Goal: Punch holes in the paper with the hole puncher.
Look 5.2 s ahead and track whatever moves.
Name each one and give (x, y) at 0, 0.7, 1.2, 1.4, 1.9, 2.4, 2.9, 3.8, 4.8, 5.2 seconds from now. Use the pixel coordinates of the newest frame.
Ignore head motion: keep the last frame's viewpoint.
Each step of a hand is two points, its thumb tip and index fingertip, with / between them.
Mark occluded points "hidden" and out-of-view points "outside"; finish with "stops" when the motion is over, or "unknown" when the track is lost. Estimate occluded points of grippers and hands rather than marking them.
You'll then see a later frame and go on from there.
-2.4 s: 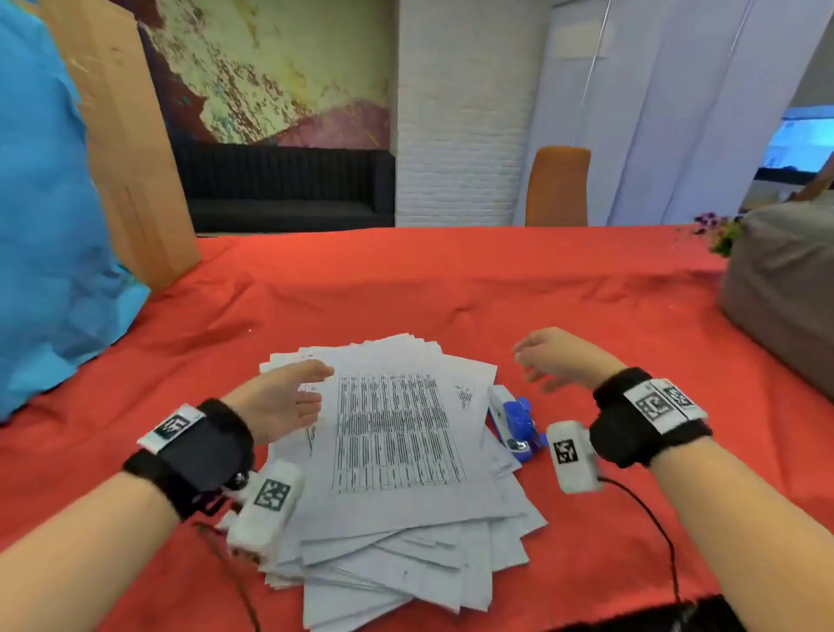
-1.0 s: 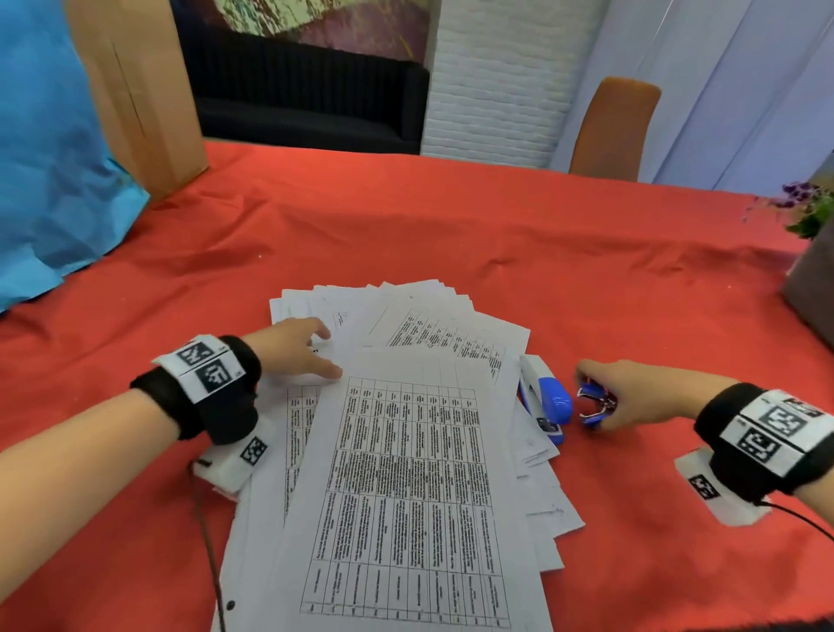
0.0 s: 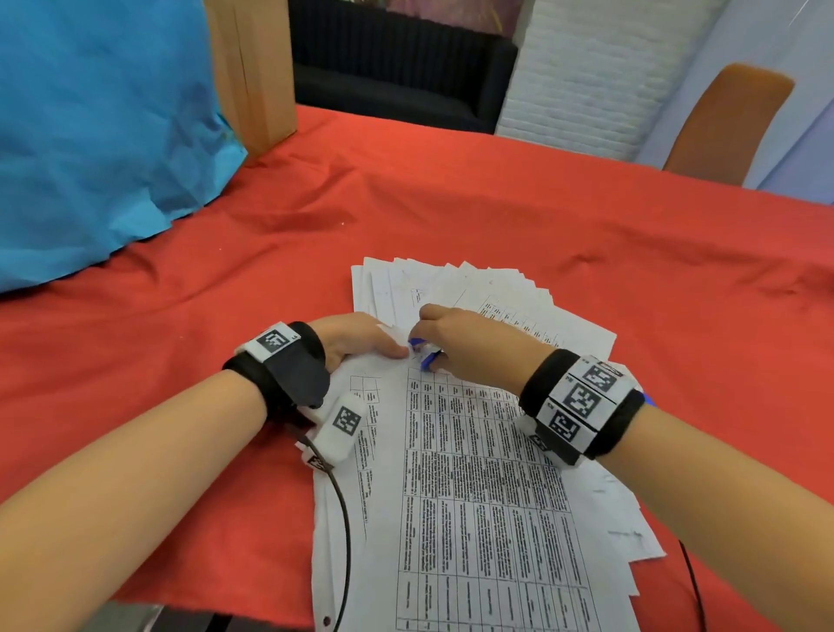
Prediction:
small blue staple remover: (424, 352) (419, 353) (441, 344) (444, 345) (476, 290) (462, 347) (446, 362) (453, 362) (468, 343) (495, 326)
set of printed sheets: (482, 508) (486, 501) (484, 501) (485, 497) stops
left hand: (406, 358)/(407, 357) (412, 363)/(407, 359) (417, 362)/(407, 346) (419, 356)/(401, 329) (434, 275)/(448, 299) (424, 330)/(423, 341) (438, 408)/(425, 390) (438, 402)/(424, 399) (440, 360)/(438, 367) (440, 362)/(435, 371)
right hand: (430, 363)/(412, 343) (418, 364)/(413, 350) (435, 348)/(429, 348) (438, 348)/(429, 347) (466, 303)/(462, 295) (466, 362)/(454, 343) (452, 360)/(444, 356) (457, 366)/(451, 357) (466, 350)/(461, 345) (489, 334)/(482, 333)

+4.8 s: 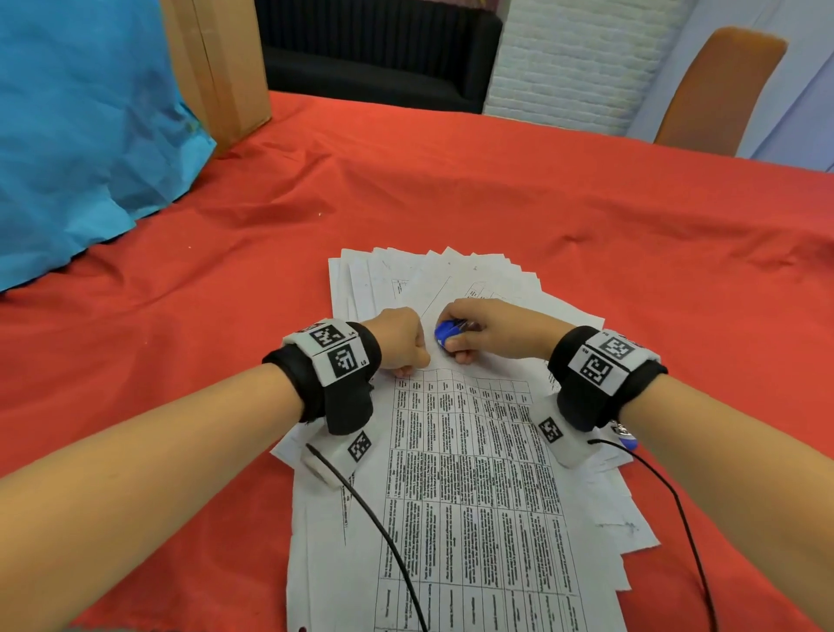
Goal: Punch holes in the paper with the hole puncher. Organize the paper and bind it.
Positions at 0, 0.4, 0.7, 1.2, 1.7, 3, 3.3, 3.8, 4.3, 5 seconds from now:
small blue staple remover: (451, 334) (479, 316) (462, 307) (462, 337) (462, 345) (398, 311) (417, 276) (437, 309) (438, 314) (495, 289)
left hand: (422, 352)/(420, 360) (422, 354)/(417, 365) (428, 335)/(444, 324) (429, 336)/(422, 345) (447, 361)/(426, 351) (409, 313)/(404, 299) (244, 282)/(260, 286) (26, 496)/outside outside (430, 339)/(386, 329)
right hand: (448, 341)/(443, 336) (472, 323)/(465, 322) (449, 316)/(444, 304) (465, 349)/(452, 330) (465, 347)/(455, 337) (397, 315)/(394, 290) (414, 266)/(413, 275) (465, 284)/(444, 300) (468, 284)/(445, 296) (506, 275)/(473, 282)

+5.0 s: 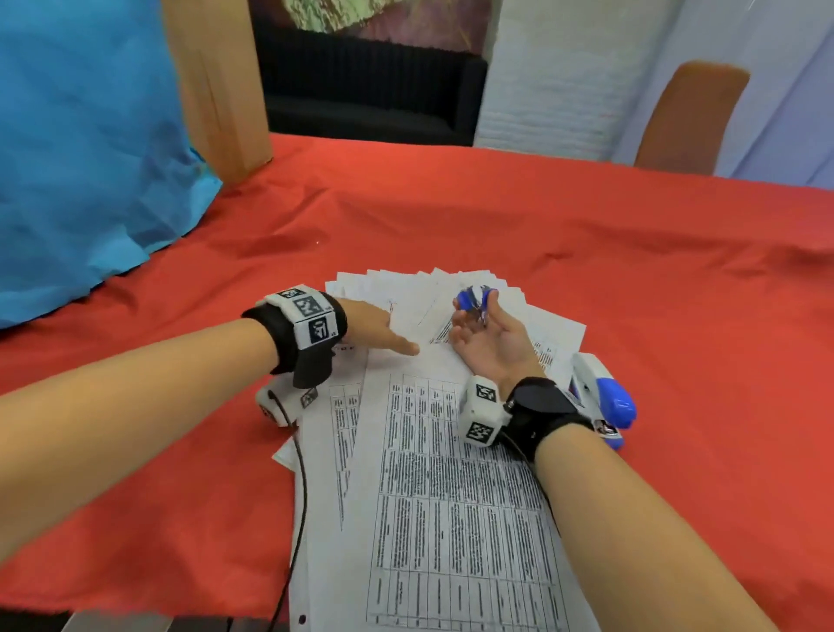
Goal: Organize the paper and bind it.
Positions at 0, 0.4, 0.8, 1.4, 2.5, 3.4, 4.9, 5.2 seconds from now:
small blue staple remover: (474, 301) (478, 304) (561, 298) hidden (635, 371) stops
set of printed sheets: (456, 489) (454, 476) (414, 448) (417, 447) (448, 113) (484, 198) (476, 198) (491, 152)
left hand: (420, 350)/(379, 344) (349, 361)/(371, 364) (339, 371)/(357, 358) (311, 327)/(320, 329) (377, 83)/(325, 4) (412, 113)/(386, 29) (379, 78)/(387, 62) (394, 45)/(401, 64)
right hand: (487, 290)/(459, 298) (489, 292)/(462, 301) (542, 297)/(551, 309) (522, 346)/(532, 351) (546, 82)/(551, 68) (557, 143)/(611, 118) (602, 77)/(610, 68) (546, 93)/(544, 76)

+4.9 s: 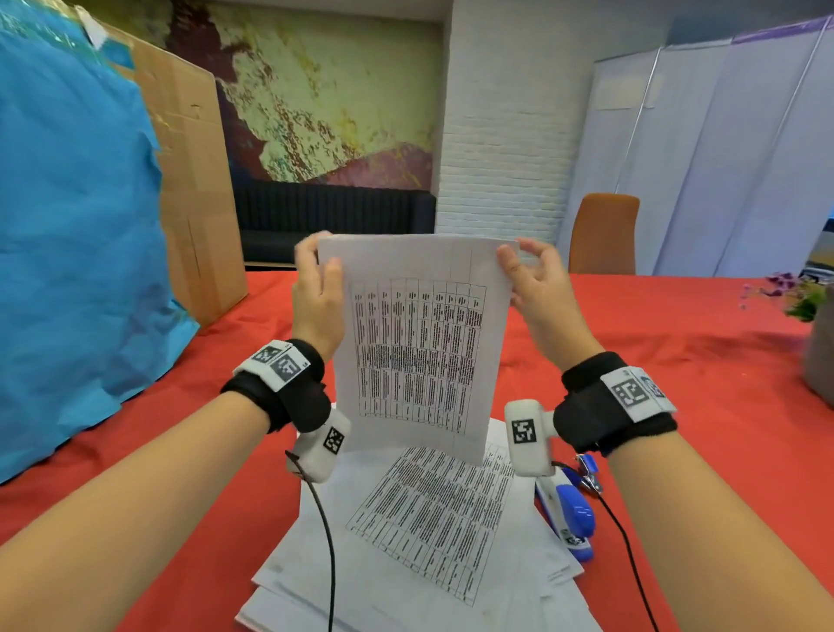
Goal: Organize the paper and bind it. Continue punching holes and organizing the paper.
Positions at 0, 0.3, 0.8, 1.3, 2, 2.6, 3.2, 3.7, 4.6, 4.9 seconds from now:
small blue staple remover: (588, 472) (588, 472) (588, 472) (588, 472) (588, 472) (588, 472) (588, 472) (588, 472) (449, 449) (431, 460)
blue and white stapler: (567, 512) (567, 512) (567, 512) (567, 514) (499, 343) (482, 326) (527, 326) (634, 476) stops
set of printed sheets: (417, 345) (421, 314) (426, 329) (396, 487) (420, 501) (424, 508) (384, 497) (219, 514) (208, 500) (208, 500)
set of printed sheets: (430, 519) (430, 519) (430, 519) (430, 519) (430, 519) (430, 519) (430, 519) (430, 519) (483, 583) (488, 580)
left hand: (334, 261)/(340, 248) (344, 242)/(349, 257) (337, 279)/(348, 287) (370, 381)/(357, 397) (404, 394)/(397, 423) (415, 397)/(412, 423) (353, 390)/(341, 408) (271, 421)/(257, 385) (383, 544)/(364, 539) (409, 464)/(384, 464)
right hand: (499, 251)/(506, 241) (461, 264)/(457, 253) (462, 320)/(466, 306) (543, 492)/(579, 493) (478, 317)/(489, 316) (469, 289)/(475, 306) (532, 276)/(526, 298) (593, 431)/(607, 427) (439, 450)/(444, 451) (427, 466)/(428, 465)

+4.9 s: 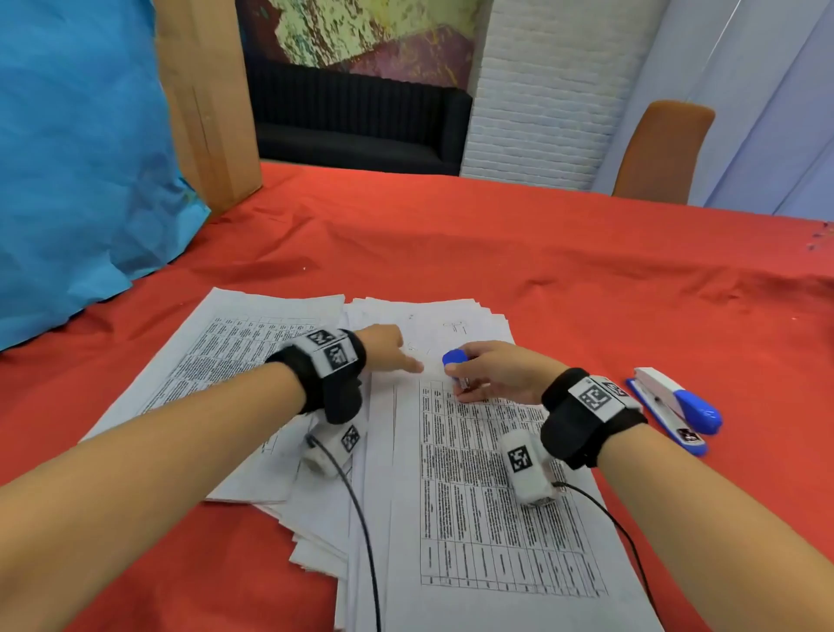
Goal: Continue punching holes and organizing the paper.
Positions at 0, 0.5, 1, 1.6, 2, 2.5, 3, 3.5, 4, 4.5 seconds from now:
small blue staple remover: (456, 362) (460, 366) (444, 364) (440, 371) (440, 371) (453, 363) (452, 374) (460, 332) (464, 374) (455, 384)
set of printed sheets: (498, 482) (509, 485) (512, 485) (511, 489) (514, 490) (517, 490) (511, 498) (500, 505) stops
left hand: (427, 367)/(401, 365) (411, 375)/(401, 368) (418, 372)/(411, 367) (418, 374)/(414, 373) (433, 380)/(411, 365) (444, 386)/(416, 361) (428, 385)/(404, 347) (443, 318)/(458, 341) (444, 362)/(433, 366) (445, 390)/(430, 385)
right hand: (446, 371)/(447, 370) (439, 357)/(440, 363) (451, 371)/(432, 354) (447, 376)/(427, 362) (443, 383)/(428, 366) (451, 373)/(441, 365) (450, 370)/(442, 362) (449, 340)/(445, 327) (471, 385)/(452, 368) (466, 381)/(452, 382)

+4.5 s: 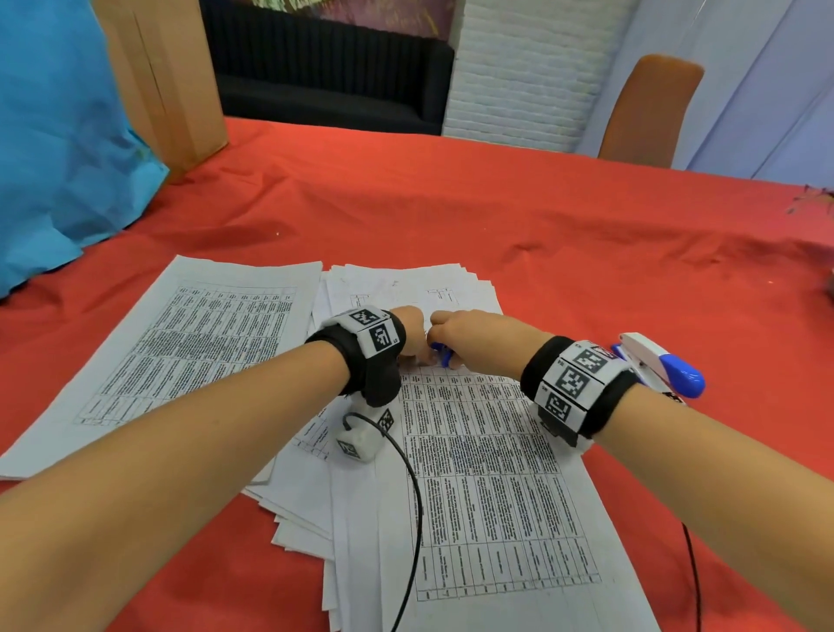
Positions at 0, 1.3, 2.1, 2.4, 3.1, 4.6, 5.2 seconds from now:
small blue staple remover: (442, 353) (454, 304) (482, 348) (477, 351) (496, 337) (523, 328) (333, 301)
left hand: (431, 360)/(416, 355) (448, 313)/(466, 316) (472, 363)/(452, 352) (476, 364)/(451, 348) (476, 360)/(446, 348) (474, 364)/(445, 355) (338, 297)/(340, 295)
right hand: (453, 350)/(439, 352) (452, 318)/(442, 300) (492, 356)/(472, 343) (490, 348)/(476, 347) (494, 343)/(484, 340) (516, 331)/(512, 331) (330, 318)/(317, 284)

